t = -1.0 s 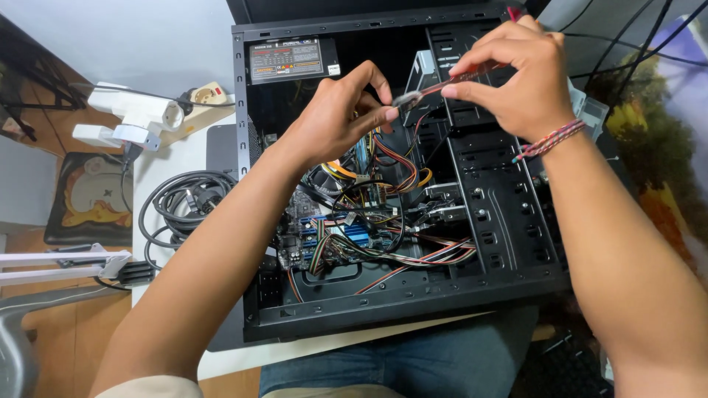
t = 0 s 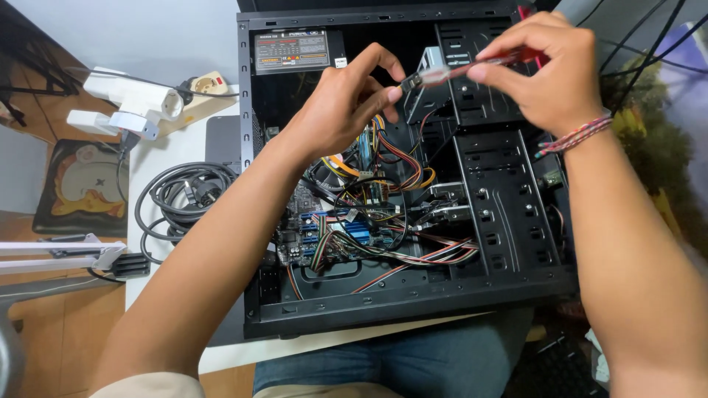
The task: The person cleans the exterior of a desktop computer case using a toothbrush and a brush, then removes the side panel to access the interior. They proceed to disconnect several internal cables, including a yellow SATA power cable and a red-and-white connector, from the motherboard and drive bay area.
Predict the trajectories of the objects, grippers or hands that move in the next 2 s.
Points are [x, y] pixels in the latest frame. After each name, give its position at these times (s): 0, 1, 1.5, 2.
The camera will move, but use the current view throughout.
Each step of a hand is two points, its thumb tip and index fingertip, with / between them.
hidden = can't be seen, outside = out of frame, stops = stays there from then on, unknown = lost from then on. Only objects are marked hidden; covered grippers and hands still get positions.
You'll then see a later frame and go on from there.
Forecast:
red toothbrush: [473, 67] [456, 74] stops
left hand: [399, 94]/[395, 75] [394, 76]/[394, 76] [400, 76]/[398, 91] [398, 74]/[402, 93]
right hand: [479, 81]/[490, 68] [468, 76]/[468, 68] stops

